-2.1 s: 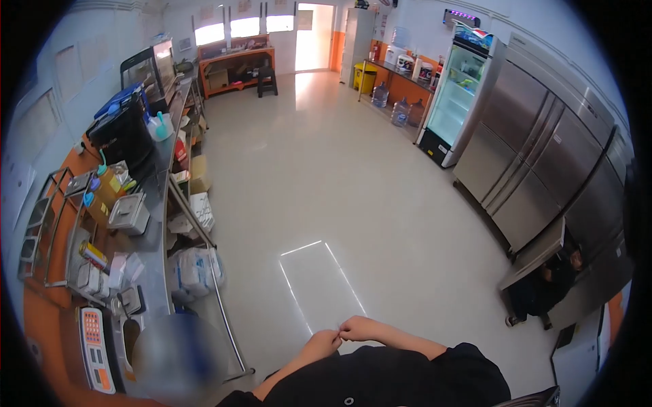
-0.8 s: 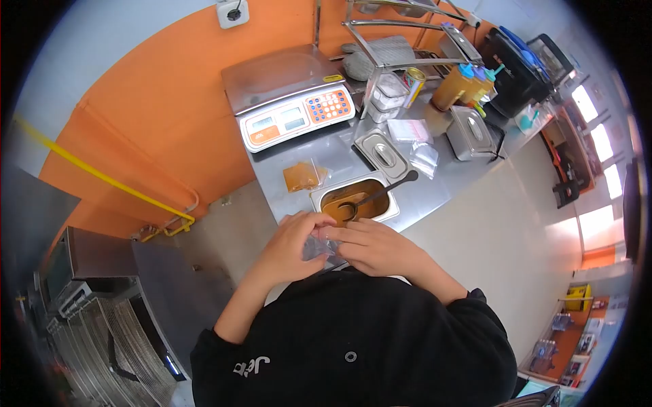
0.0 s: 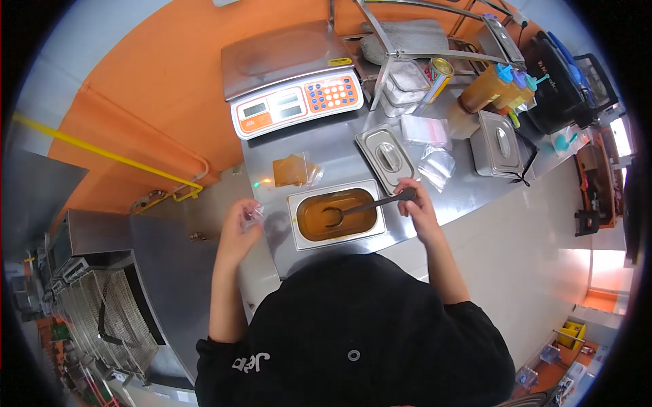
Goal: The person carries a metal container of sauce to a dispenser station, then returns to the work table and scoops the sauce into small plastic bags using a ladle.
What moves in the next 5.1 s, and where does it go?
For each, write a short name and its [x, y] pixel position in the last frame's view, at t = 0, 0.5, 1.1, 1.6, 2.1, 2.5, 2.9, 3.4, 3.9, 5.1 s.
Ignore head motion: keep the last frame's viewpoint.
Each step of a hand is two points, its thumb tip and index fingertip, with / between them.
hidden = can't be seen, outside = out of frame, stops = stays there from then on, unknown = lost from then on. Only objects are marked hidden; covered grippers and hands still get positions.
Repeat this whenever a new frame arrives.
black ladle: [365, 207] [379, 217] [388, 220] [374, 212] [378, 201] [385, 188] [382, 182] [390, 181] [390, 203] [342, 215]
steel pan of sauce: [336, 215] [336, 215] [346, 226] [334, 216] stops
small clear zip bag: [253, 216] [277, 210] [290, 212] [274, 214] [265, 211] [285, 211] [291, 205] [309, 200] [307, 204] [274, 211]
left hand: [264, 221]/[258, 203] [293, 208]/[288, 193] [307, 214]/[302, 196] [286, 211]/[282, 197] [277, 211]/[272, 187] [303, 213]/[285, 179] [315, 210]/[290, 165] [331, 199]/[302, 156] [341, 202]/[293, 152] [309, 206]/[253, 161]
right hand: [410, 198]/[402, 177] [404, 209]/[393, 200] [427, 210]/[416, 202] [430, 198]/[421, 193] [436, 192]/[425, 190] [454, 181]/[445, 180] [463, 175]/[452, 172] [488, 180]/[477, 174] [529, 217]/[515, 200] [493, 240]/[482, 210]

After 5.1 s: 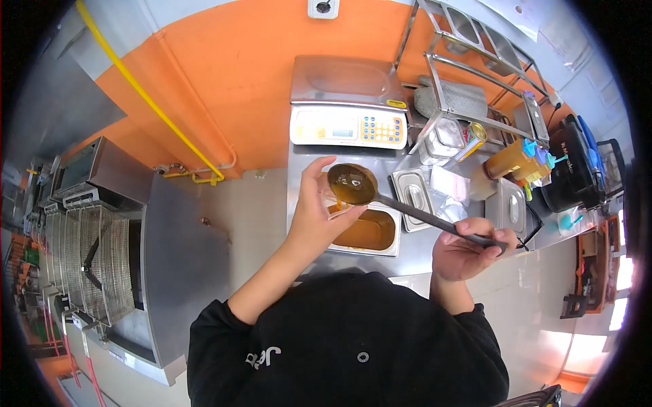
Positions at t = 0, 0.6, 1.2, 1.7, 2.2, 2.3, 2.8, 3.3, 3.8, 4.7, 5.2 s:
small clear zip bag: [335, 201] [346, 213] [366, 233] [374, 234] [371, 243] [370, 240] [316, 183] [328, 180] [343, 178] [321, 152] hidden
small zip bag of sauce: [342, 180] [342, 180] [342, 180] [342, 180] [342, 180] [342, 180] [342, 180] [342, 180] [347, 179] [352, 177] [339, 160]
left hand: [364, 206]/[333, 155] [337, 222]/[357, 159] [354, 243]/[360, 221] [358, 233]/[357, 228] [360, 236]/[361, 235] [356, 232]/[357, 232] [293, 167]/[292, 168] [325, 200]/[331, 187] [332, 177]/[331, 169] [359, 183]/[368, 172] [341, 151]/[336, 138]
right hand: [502, 255]/[497, 232] [431, 215]/[447, 201] [384, 235]/[387, 235] [391, 235]/[396, 232] [380, 242]/[385, 241] [387, 239]/[391, 238] [448, 215]/[451, 215] [450, 222]/[450, 221] [452, 242]/[451, 241] [456, 257]/[456, 254] [453, 240]/[452, 239]

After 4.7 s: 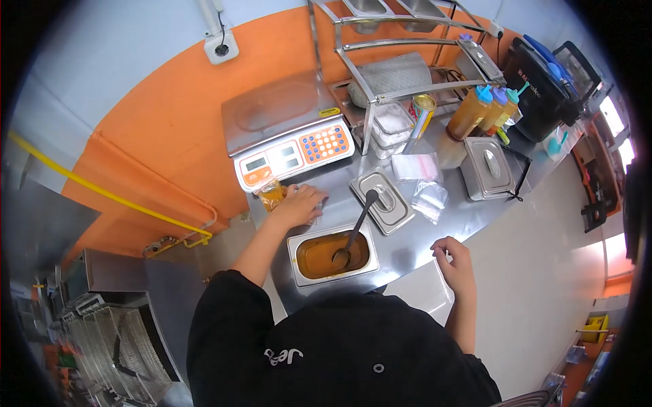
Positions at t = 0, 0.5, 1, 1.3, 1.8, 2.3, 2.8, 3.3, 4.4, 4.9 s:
black ladle: [357, 228] [357, 228] [357, 228] [357, 228] [357, 228] [357, 228] [357, 228] [357, 228] [353, 247] [382, 259]
steel pan of sauce: [332, 255] [332, 255] [332, 255] [332, 255] [332, 255] [332, 255] [332, 255] [332, 255] [332, 255] [344, 266]
small zip bag of sauce: [309, 207] [290, 195] [275, 198] stops
small clear zip bag: [429, 198] [429, 198] [430, 198] [437, 189] [378, 236] [348, 261] [327, 281] [292, 282] [283, 257] [300, 262]
left hand: [319, 207]/[324, 194] [287, 187]/[278, 176] [243, 211]/[237, 204] [238, 219]/[241, 229] [375, 260]/[368, 255] [356, 290]/[352, 286] [340, 289]/[323, 259] [312, 293]/[295, 254] [295, 251]/[293, 242] [314, 256]/[308, 245]
right hand: [437, 249]/[436, 246] [430, 231]/[429, 230] [435, 196]/[435, 194] [446, 191]/[445, 191] [385, 238]/[395, 240] [361, 283]/[368, 278] [337, 272]/[344, 270] [322, 290]/[312, 284] [374, 231]/[374, 226] [410, 250]/[403, 236]

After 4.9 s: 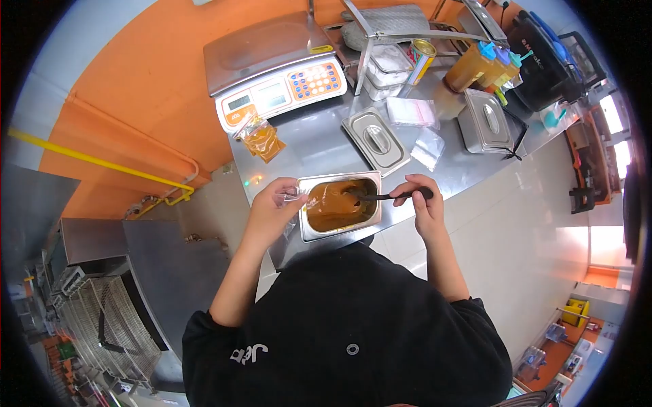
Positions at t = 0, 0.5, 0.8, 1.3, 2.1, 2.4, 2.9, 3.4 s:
black ladle: [383, 197] [370, 200] [365, 194] [363, 185] [365, 176] [374, 157] [375, 139] [372, 147]
steel pan of sauce: [340, 205] [335, 203] [320, 196] stops
small clear zip bag: [289, 201] [278, 199] [258, 201] [267, 204] [283, 195] [294, 181] [297, 163] [290, 169]
left hand: [305, 195]/[298, 183] [291, 192]/[285, 181] [266, 190]/[263, 182] [284, 207]/[274, 182] [301, 202]/[290, 169] [317, 187]/[294, 148] [329, 164]/[291, 119] [325, 167]/[285, 121]
right hand: [413, 190]/[405, 174] [417, 189]/[411, 179] [413, 186]/[407, 178] [414, 180]/[407, 172] [427, 173]/[421, 166] [451, 162]/[446, 151] [484, 151]/[478, 134] [508, 165]/[504, 143]

